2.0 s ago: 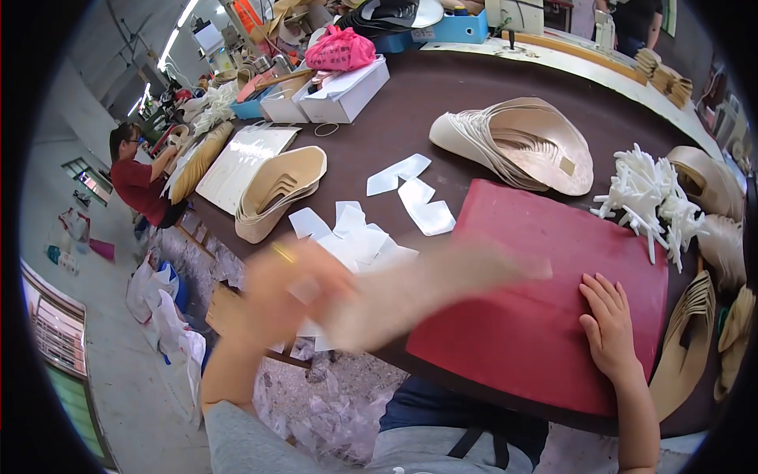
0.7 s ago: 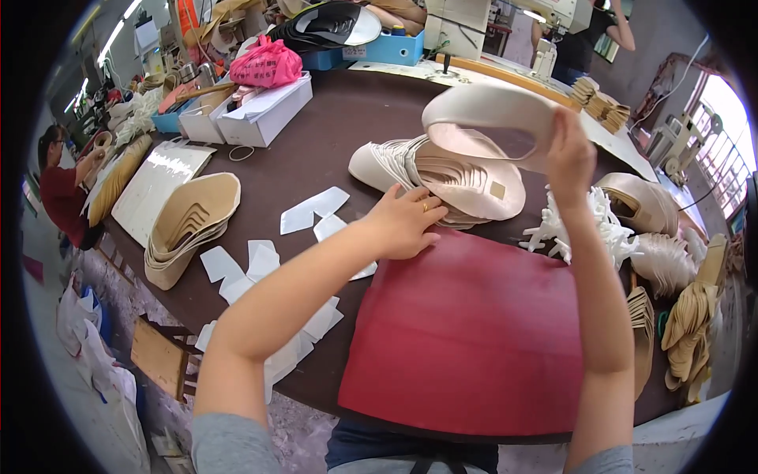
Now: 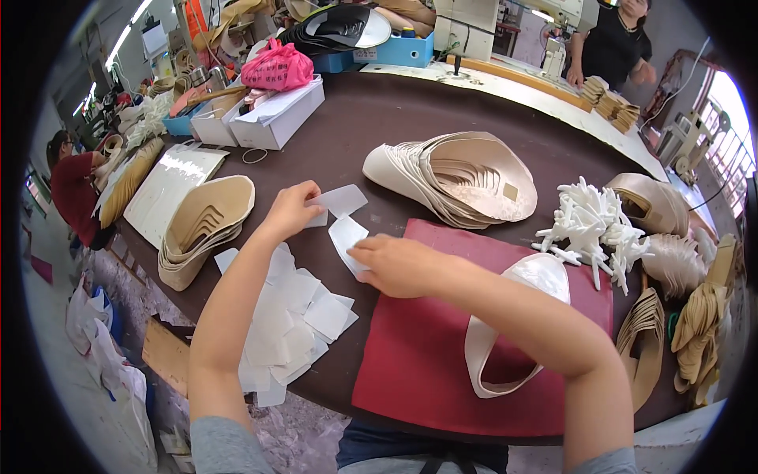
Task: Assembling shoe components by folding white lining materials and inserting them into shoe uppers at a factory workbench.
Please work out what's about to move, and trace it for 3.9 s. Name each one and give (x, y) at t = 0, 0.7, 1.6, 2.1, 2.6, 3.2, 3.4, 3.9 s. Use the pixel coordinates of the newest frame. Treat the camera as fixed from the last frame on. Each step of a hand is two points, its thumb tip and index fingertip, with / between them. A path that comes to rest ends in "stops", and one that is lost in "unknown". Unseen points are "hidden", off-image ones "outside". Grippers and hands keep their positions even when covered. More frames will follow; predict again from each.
cream satin shoe upper: (518, 320) (518, 320) (522, 283) (519, 289) (529, 312) (482, 329) (450, 326) (443, 328)
white notched reinforcement piece: (333, 203) (483, 360) (590, 374) (596, 364) (568, 421) (501, 396) (477, 389) (478, 389)
left hand: (314, 213)/(311, 205) (358, 397)/(366, 363) (530, 404)/(552, 360) (548, 416)/(562, 375) (553, 405)/(555, 396) (513, 397)/(506, 391) (477, 391)/(473, 382) (473, 390)/(477, 364)
right hand: (364, 270)/(355, 255) (500, 359)/(492, 356) (575, 404)/(607, 380) (580, 391)/(616, 374) (595, 414)/(609, 398) (558, 391)/(548, 371) (545, 370)/(530, 365) (505, 395)/(504, 386)

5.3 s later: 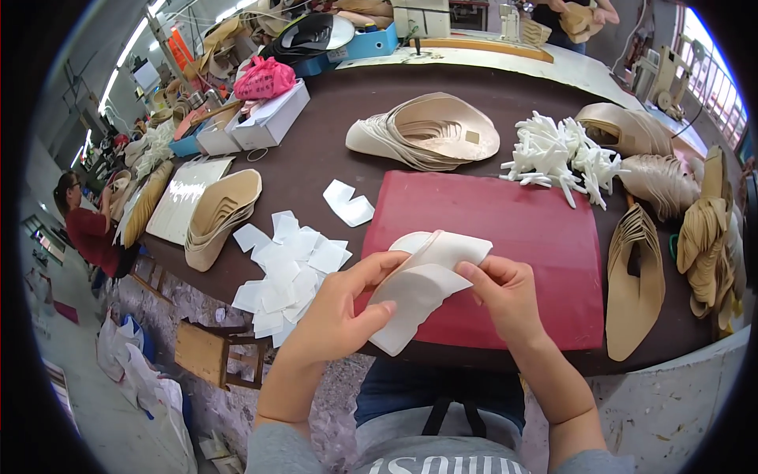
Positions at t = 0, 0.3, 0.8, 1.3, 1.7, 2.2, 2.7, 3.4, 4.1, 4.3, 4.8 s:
cream satin shoe upper: (426, 278) (419, 294) (395, 280) (400, 305) (352, 253) (489, 219) (510, 252) (512, 254) (508, 269) (493, 269) (502, 259)
white foam strip: hidden hidden hidden hidden (569, 186) (568, 211) (508, 258) (508, 262) (509, 264) (502, 263) (501, 250)
left hand: (405, 280)/(410, 268) (394, 290)/(399, 271) (407, 293)/(468, 292) (444, 274)/(458, 261) (360, 223)/(349, 199) (452, 271)/(465, 251) (482, 252)/(492, 247) (490, 271)/(490, 253) (483, 281)/(485, 261) (467, 281)/(468, 261) (481, 284)/(489, 255)
right hand: (467, 262)/(462, 281) (448, 296)/(446, 296) (470, 269)/(458, 261) (478, 278)/(468, 273) (576, 183)/(570, 174) (569, 216)/(563, 210) (519, 267)/(534, 244) (518, 267)/(531, 253) (527, 268)/(537, 257) (517, 266)/(527, 255) (505, 267)/(499, 266)

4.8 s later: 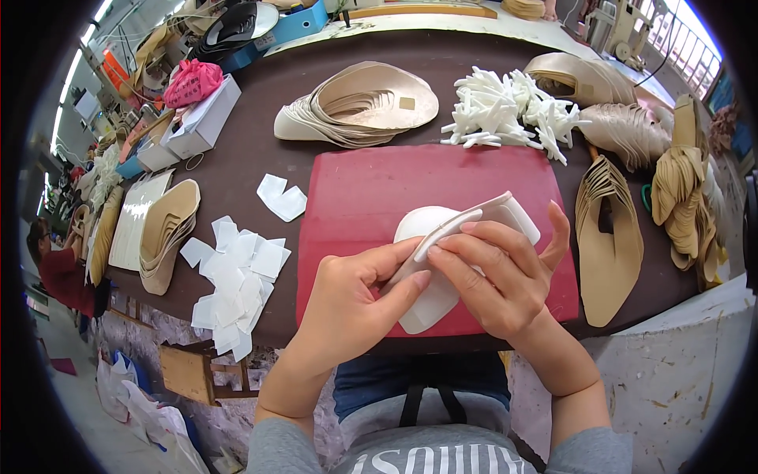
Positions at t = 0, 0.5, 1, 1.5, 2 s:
cream satin shoe upper: (444, 243) (433, 265) (437, 251) (436, 267) (385, 256)
white foam strip: (441, 233) (437, 243) (434, 239) (436, 250) (427, 243)
left hand: (422, 276)/(428, 240) (411, 269)/(416, 238) (419, 284)/(427, 245) (405, 276)/(416, 247) (400, 271)/(407, 229)
right hand: (450, 252)/(440, 253) (452, 250)/(449, 243) (442, 249)/(432, 254) (466, 238)/(464, 224) (506, 203)/(503, 161)

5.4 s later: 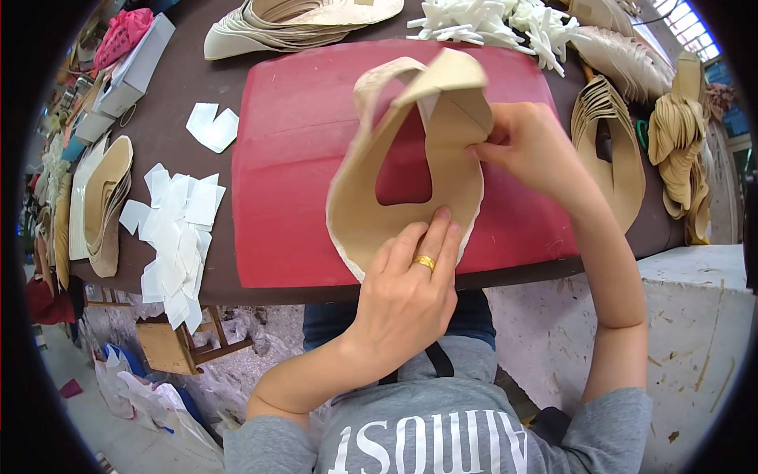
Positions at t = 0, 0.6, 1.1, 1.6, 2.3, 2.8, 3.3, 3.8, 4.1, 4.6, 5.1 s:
cream satin shoe upper: (379, 101) (338, 130) (349, 141) (348, 142) (475, 143) (477, 154) (511, 123) (492, 108) (501, 89) (400, 138) (337, 161)
tan shoe lining: (409, 166) (389, 177) (352, 215) (416, 140) (518, 99) (525, 100) (524, 92) (495, 119) (473, 141) (425, 187) (350, 184)
left hand: (457, 266)/(464, 216) (441, 245)/(454, 197) (450, 200)/(445, 153) (456, 201)/(460, 167) (496, 162)/(479, 137) (509, 149)/(500, 126) (469, 143)/(470, 138) (479, 137)/(483, 127) (497, 132)/(490, 129) (328, 194)/(334, 176) (319, 231)/(320, 194)
right hand: (492, 158)/(483, 137) (475, 117)/(465, 97) (453, 151)/(440, 134) (514, 137)/(509, 121) (534, 110)/(533, 103) (529, 109)/(530, 99) (523, 119)/(540, 113) (517, 112)/(526, 94) (516, 114)/(530, 108) (456, 206)/(434, 162) (414, 212)/(395, 195)

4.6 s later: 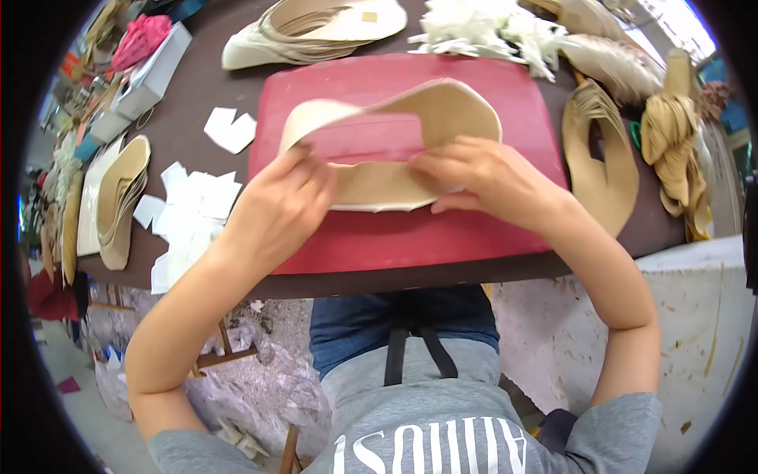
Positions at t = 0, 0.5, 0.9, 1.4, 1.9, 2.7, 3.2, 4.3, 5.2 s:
cream satin shoe upper: (391, 136) (334, 159) (327, 161) (334, 163) (338, 157) (362, 103) (382, 127) (228, 180) (113, 206)
tan shoe lining: (409, 166) (365, 180) (366, 171) (392, 162) (367, 174) (362, 88) (381, 111) (233, 239) (114, 197)
left hand: (327, 189)/(332, 172) (319, 224)/(319, 189) (323, 219)/(318, 188) (307, 256)/(311, 204) (322, 269)/(324, 224) (315, 233)/(324, 212) (352, 242)/(353, 228) (137, 221)/(166, 214) (199, 159)/(195, 130)
right hand: (446, 198)/(422, 157) (406, 204)/(388, 188) (404, 195)/(390, 176) (345, 255)/(335, 186) (386, 283)/(371, 210) (444, 231)/(417, 202) (432, 226)/(422, 215) (444, 156)/(435, 144) (338, 65)/(330, 52)

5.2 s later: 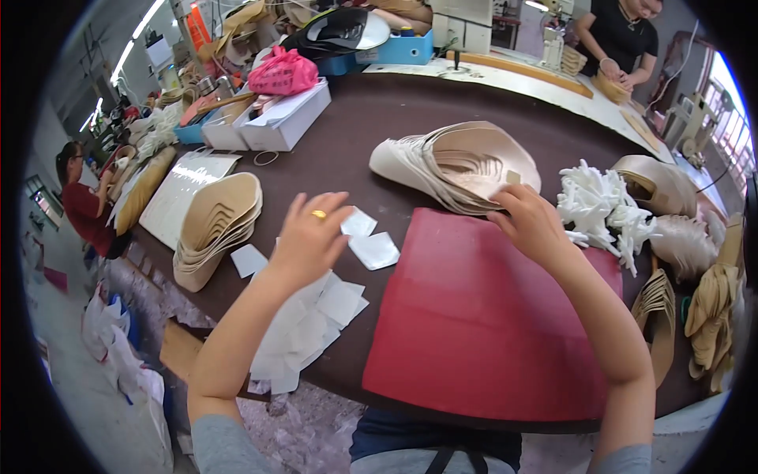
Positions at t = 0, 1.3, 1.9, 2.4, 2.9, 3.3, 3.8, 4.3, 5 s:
cream satin shoe upper: (476, 162) (659, 256) (491, 329) (491, 329) (491, 329) (491, 329) (491, 329) (491, 329) (500, 319)
white notched reinforcement piece: (368, 239) (368, 239) (370, 228) (362, 230) (332, 227) (441, 190) (472, 329) (464, 310) (647, 247)
white notched reinforcement piece: hidden hidden hidden hidden (343, 229) (338, 286) (307, 299) stops
left hand: (341, 237)/(349, 209) (473, 171)/(480, 162) (360, 260)/(364, 268) (362, 252)/(372, 265) (366, 260)/(371, 254) (307, 297)/(308, 290) (411, 327)/(426, 320) (398, 348)/(414, 333) (462, 303)/(473, 266)
right hand: (498, 217)/(496, 202) (638, 200)/(631, 176) (404, 260)/(398, 250) (398, 250)/(393, 240) (378, 259)/(372, 240) (484, 194)/(478, 189) (498, 293)/(499, 256) (486, 326)/(478, 307) (636, 269)/(639, 245)

